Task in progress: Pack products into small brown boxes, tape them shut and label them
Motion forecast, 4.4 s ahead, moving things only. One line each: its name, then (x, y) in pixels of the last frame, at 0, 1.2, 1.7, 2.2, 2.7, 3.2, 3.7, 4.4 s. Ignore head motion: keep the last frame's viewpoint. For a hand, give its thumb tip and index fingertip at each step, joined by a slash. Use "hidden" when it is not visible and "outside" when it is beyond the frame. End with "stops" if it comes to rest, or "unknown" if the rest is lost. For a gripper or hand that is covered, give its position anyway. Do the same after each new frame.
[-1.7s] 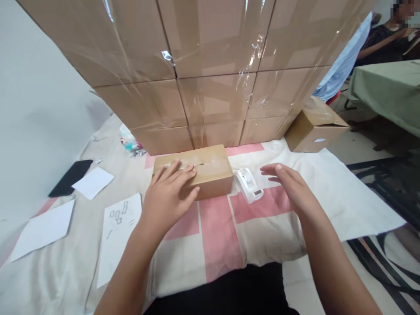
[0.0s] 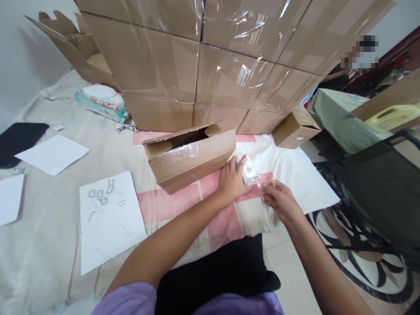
small brown cardboard box: (192, 157) (192, 157) (192, 157) (192, 157) (192, 157) (192, 157) (192, 157) (183, 155)
white tape dispenser: (248, 171) (247, 171) (248, 173) (248, 173) (247, 173) (250, 180) (249, 164) (249, 169)
strip of clear tape: (259, 184) hidden hidden hidden hidden (261, 185) (264, 180) (153, 134)
left hand: (252, 186)/(245, 157) (252, 185)/(245, 158) (252, 187)/(246, 159) (253, 188)/(247, 160) (253, 187)/(246, 159) (262, 190)/(264, 172) (263, 178)/(257, 180) (149, 92)/(152, 115)
right hand: (260, 183)/(275, 189) (254, 181)/(256, 188) (260, 183)/(258, 188) (260, 183)/(258, 189) (256, 183)/(257, 190) (259, 192)/(256, 188) (257, 185)/(254, 186) (198, 144)/(193, 122)

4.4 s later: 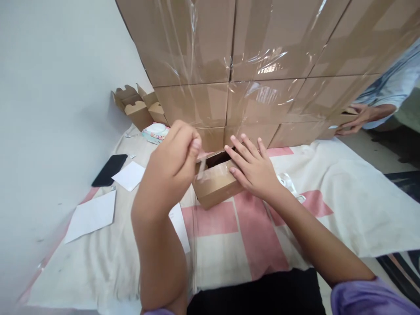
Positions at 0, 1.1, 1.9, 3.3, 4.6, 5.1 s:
small brown cardboard box: (220, 178) (217, 164) stops
left hand: (200, 139)/(201, 153) (195, 164)/(190, 165) (199, 171)/(193, 163) (192, 161)/(196, 156) (203, 168)/(205, 154) (205, 162)/(202, 159)
right hand: (232, 167)/(227, 147) (222, 170)/(217, 154) stops

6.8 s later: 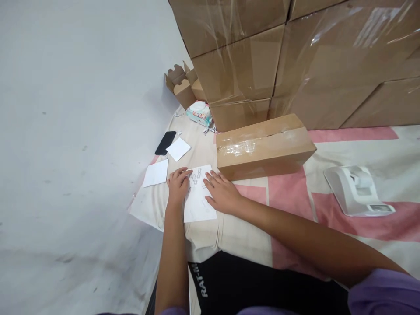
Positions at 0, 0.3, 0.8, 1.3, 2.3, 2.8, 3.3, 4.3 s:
small white label sticker: hidden hidden hidden (190, 179) (186, 172) (203, 181) (205, 185) (283, 193)
left hand: (185, 178)/(192, 173) (189, 177)/(192, 174) (192, 177)/(195, 172) (193, 179)/(194, 176) (181, 171)/(185, 175) (198, 179)/(199, 182) (198, 179)/(198, 181) (200, 156)/(200, 156)

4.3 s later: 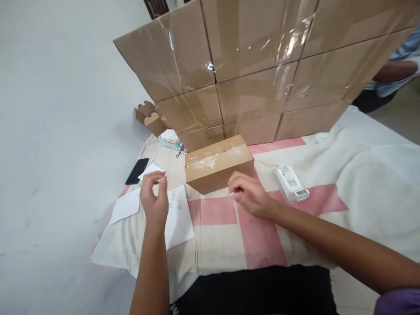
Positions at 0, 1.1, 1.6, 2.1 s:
small brown cardboard box: (219, 164) (219, 169) (217, 173) (217, 174)
small white label sticker: (231, 194) (248, 180) (240, 186) (239, 189)
left hand: (168, 177)/(169, 177) (217, 151)/(218, 147) (215, 155)/(215, 152) (216, 155)/(216, 153)
right hand: (231, 194)/(230, 195) (247, 178)/(251, 180) (238, 187)/(243, 172) (239, 184)/(244, 176)

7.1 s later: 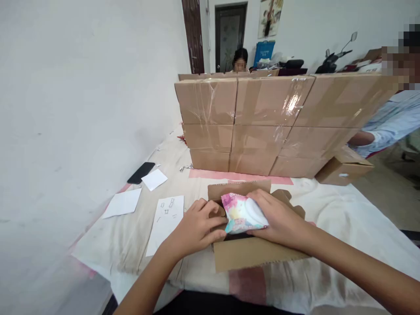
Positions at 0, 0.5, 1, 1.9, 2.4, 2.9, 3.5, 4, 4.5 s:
small brown cardboard box: (257, 226) (248, 231) (237, 217) (237, 215) (229, 198) (221, 196) stops
pack of wet wipes: (244, 213) (234, 222) (238, 223) hidden hidden hidden hidden hidden hidden
white tape dispenser: (277, 207) (277, 207) (277, 207) (276, 212) (275, 214) (274, 209) (282, 223) stops
left hand: (224, 233)/(227, 227) (212, 257)/(204, 228) (212, 247)/(201, 206) (228, 231)/(222, 208) (218, 210)/(217, 192) (298, 241)/(304, 225) (284, 230)/(288, 206) (286, 232)/(284, 203) (292, 236)/(283, 201)
right hand: (248, 229)/(244, 205) (246, 238)/(237, 215) (294, 242)/(265, 223) (265, 220)/(254, 211) (284, 214)/(281, 212) (287, 216)/(283, 218) (290, 215)/(280, 215) (287, 216)/(281, 214) (294, 229)/(292, 237)

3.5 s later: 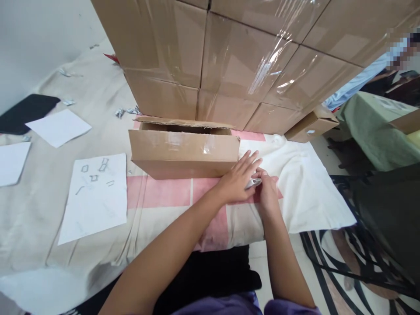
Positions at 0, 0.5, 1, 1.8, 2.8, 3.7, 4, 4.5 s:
left hand: (254, 185)/(263, 162) (254, 187)/(259, 159) (260, 190)/(258, 156) (259, 190)/(256, 157) stops
right hand: (264, 171)/(251, 171) (261, 172)/(253, 170) (265, 184)/(261, 192) (258, 186)/(260, 199) (255, 187)/(261, 199) (262, 189)/(261, 200) (260, 188)/(263, 202) (255, 189)/(260, 198)

